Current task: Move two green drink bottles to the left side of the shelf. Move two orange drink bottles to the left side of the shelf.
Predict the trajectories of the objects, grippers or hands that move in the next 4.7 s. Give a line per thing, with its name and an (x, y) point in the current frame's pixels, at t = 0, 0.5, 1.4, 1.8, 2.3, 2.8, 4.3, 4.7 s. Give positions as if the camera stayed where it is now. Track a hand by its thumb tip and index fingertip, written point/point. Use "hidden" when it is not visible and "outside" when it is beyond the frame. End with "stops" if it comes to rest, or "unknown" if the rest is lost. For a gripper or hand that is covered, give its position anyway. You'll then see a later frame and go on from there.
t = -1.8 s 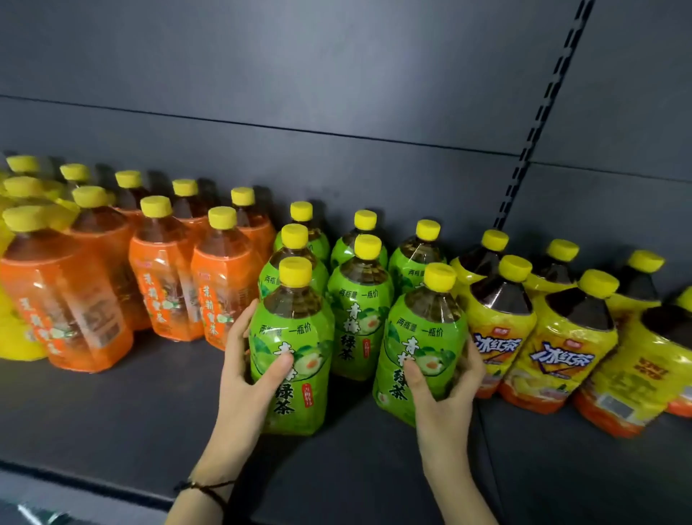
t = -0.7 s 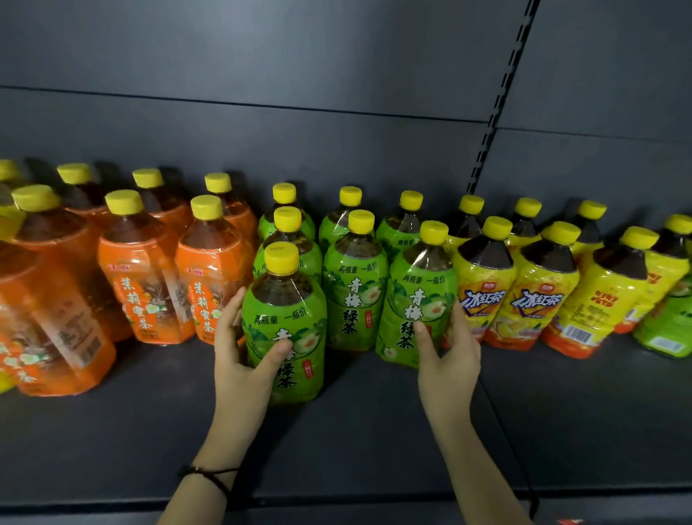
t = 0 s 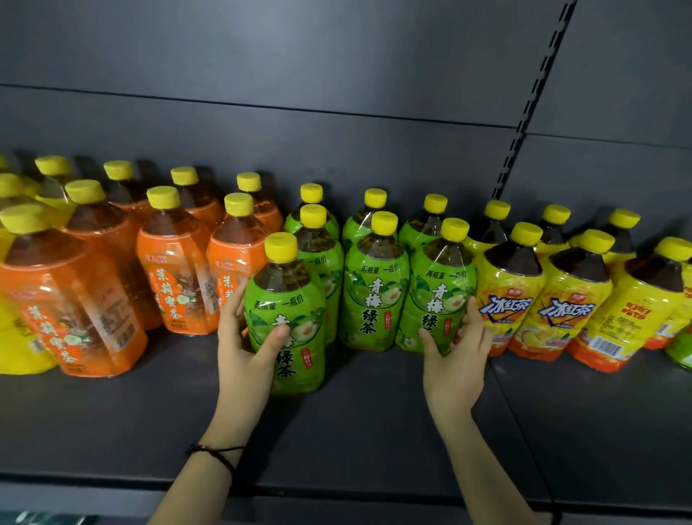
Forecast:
green tea bottle: (285, 320) (301, 322) (311, 317) stops
left hand: (292, 324)/(254, 278) (299, 326)/(271, 274) (447, 455)/(436, 411) outside outside outside outside outside
right hand: (421, 329)/(474, 298) (416, 334)/(467, 302) (606, 480)/(610, 445) outside outside outside outside outside

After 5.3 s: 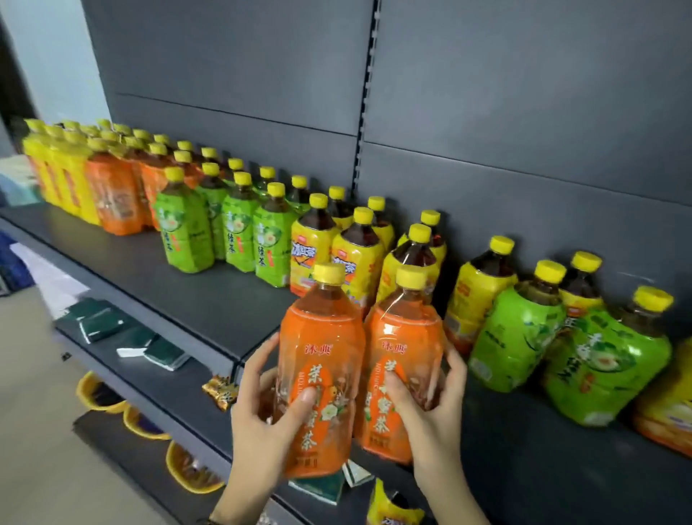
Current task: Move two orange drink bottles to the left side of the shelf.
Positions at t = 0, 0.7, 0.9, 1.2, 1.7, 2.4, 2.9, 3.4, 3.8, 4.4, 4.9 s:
orange drink bottle: (320, 376) (44, 276) (37, 239) (40, 208) (71, 193) (96, 194) (122, 193) stops
orange drink bottle: (401, 368) (138, 268) (120, 239) (106, 215) (90, 198) (117, 208) (130, 203) (145, 207) stops
left hand: (319, 397)/(280, 335) (35, 283)/(24, 251) (33, 242)/(23, 219) (40, 210)/(32, 191) (61, 196)/(70, 176) (87, 211)/(83, 181) (112, 207)/(110, 187) (105, 212)/(98, 190) (114, 214)/(109, 199) (108, 227)/(108, 222) (177, 278)/(194, 266)
right hand: (385, 384)/(437, 338) (116, 281)/(170, 248) (99, 248)/(150, 223) (86, 224)/(135, 204) (67, 207)/(123, 195) (105, 216)/(139, 212) (116, 207)/(157, 206) (135, 224)/(166, 214) (141, 221)/(170, 214) (142, 244)/(151, 239) (213, 303)/(239, 293)

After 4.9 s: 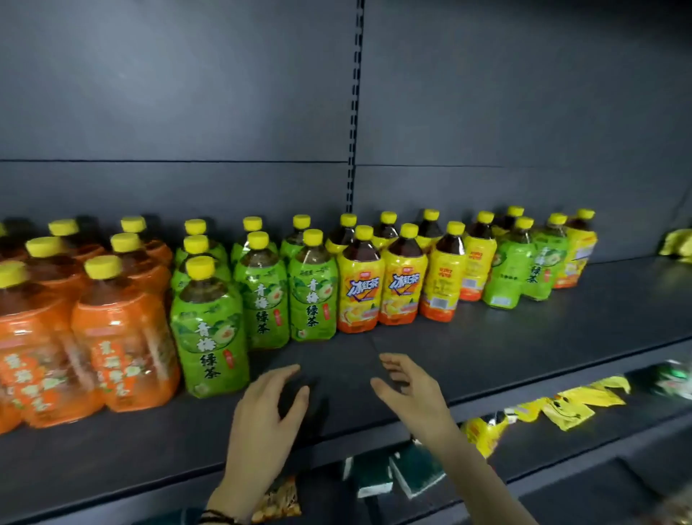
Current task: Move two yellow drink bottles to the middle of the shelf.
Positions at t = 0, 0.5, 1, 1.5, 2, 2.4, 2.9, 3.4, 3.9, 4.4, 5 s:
yellow iced tea bottle: (477, 259) (477, 259) (477, 259) (477, 251) (488, 259) (500, 263) (513, 276) (538, 272) (538, 278) (555, 291) (479, 322)
yellow iced tea bottle: (575, 251) (575, 251) (575, 251) (575, 251) (575, 251) (575, 251) (575, 251) (576, 249) (598, 264) (610, 291) (528, 309)
green tea bottle: (510, 266) (510, 266) (510, 266) (513, 265) (529, 267) (543, 267) stops
left hand: (305, 386)/(301, 363) (459, 356)/(439, 335) (508, 293)/(479, 272) (495, 256)/(457, 247) (503, 262)/(472, 250) (523, 270)/(486, 253) (537, 289)/(506, 265) (577, 282)/(518, 266) (568, 289)/(529, 269) (599, 302)/(535, 280) (521, 336)/(464, 314)
right hand: (372, 377)/(377, 353) (504, 355)/(505, 334) (510, 293)/(519, 277) (509, 280)/(524, 252) (531, 281)/(537, 255) (545, 279)/(550, 258) (581, 260)/(584, 262) (581, 251)/(574, 245) (608, 268)/(600, 259) (626, 302)/(606, 279) (548, 322)/(525, 293)

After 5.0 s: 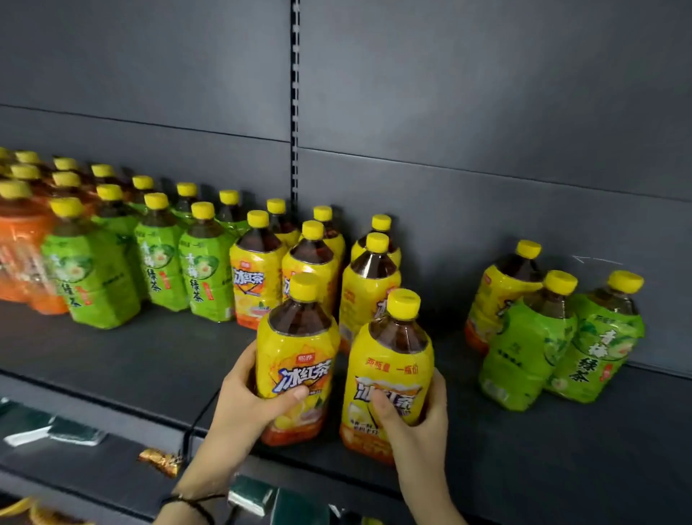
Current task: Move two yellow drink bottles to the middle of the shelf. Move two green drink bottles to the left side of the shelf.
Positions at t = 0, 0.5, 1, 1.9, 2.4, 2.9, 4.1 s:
yellow iced tea bottle: (295, 363) (197, 316) (219, 294) (224, 293) (223, 294) (225, 293) (239, 303)
yellow iced tea bottle: (387, 380) (273, 333) (282, 314) (285, 308) stops
left hand: (311, 403)/(288, 344) (194, 342)/(205, 308) (215, 327)/(211, 277) (210, 316)/(217, 286) (211, 315)/(216, 287) (212, 315)/(216, 286) (529, 367)/(493, 317)
right hand: (367, 406)/(408, 356) (240, 344)/(297, 312) (255, 322)/(304, 296) (341, 305)/(392, 272) (335, 301)/(391, 278) (342, 299)/(385, 284) (590, 375)/(620, 357)

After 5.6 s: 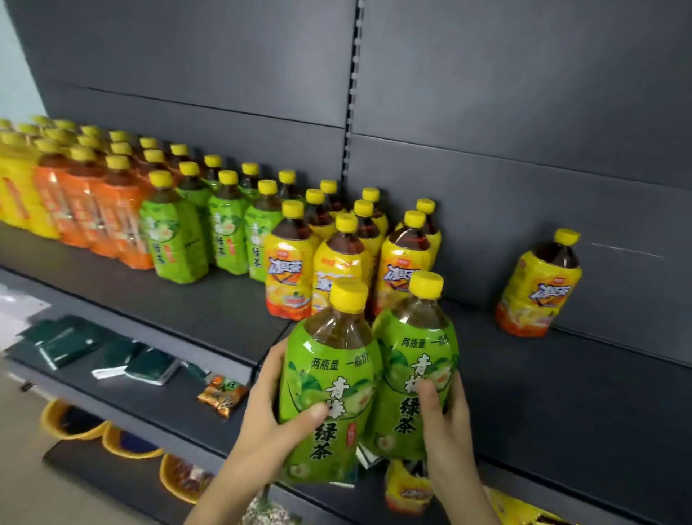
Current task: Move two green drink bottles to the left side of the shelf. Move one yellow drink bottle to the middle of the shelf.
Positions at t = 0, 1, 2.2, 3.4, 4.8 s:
green tea bottle: (330, 386) (157, 263) (190, 252) (198, 246) (193, 242)
green tea bottle: (412, 371) (212, 272) (219, 253) (242, 251) (241, 258)
left hand: (335, 415)/(312, 336) (138, 266)/(143, 235) (168, 263)/(160, 240) (175, 264)/(146, 231) (262, 334)/(270, 315)
right hand: (407, 378)/(429, 355) (191, 282)/(248, 264) (203, 280)/(227, 245) (220, 283)/(244, 258) (347, 367)/(358, 354)

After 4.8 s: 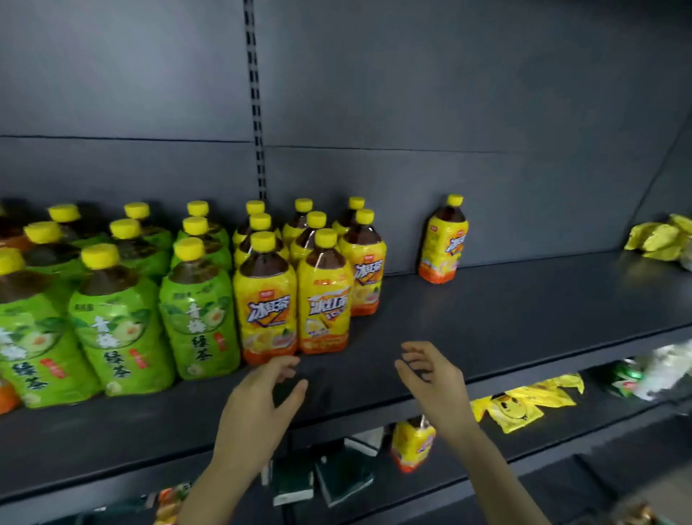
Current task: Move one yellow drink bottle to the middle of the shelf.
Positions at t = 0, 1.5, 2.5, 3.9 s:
yellow iced tea bottle: (443, 242) (454, 245) (431, 293) (380, 284)
left hand: (305, 382)/(300, 360) (426, 332)/(408, 327) (441, 323)/(403, 291) (338, 319)/(281, 304)
right hand: (396, 364)/(400, 348) (458, 245)/(450, 240) (457, 293)/(438, 274) (371, 314)/(394, 281)

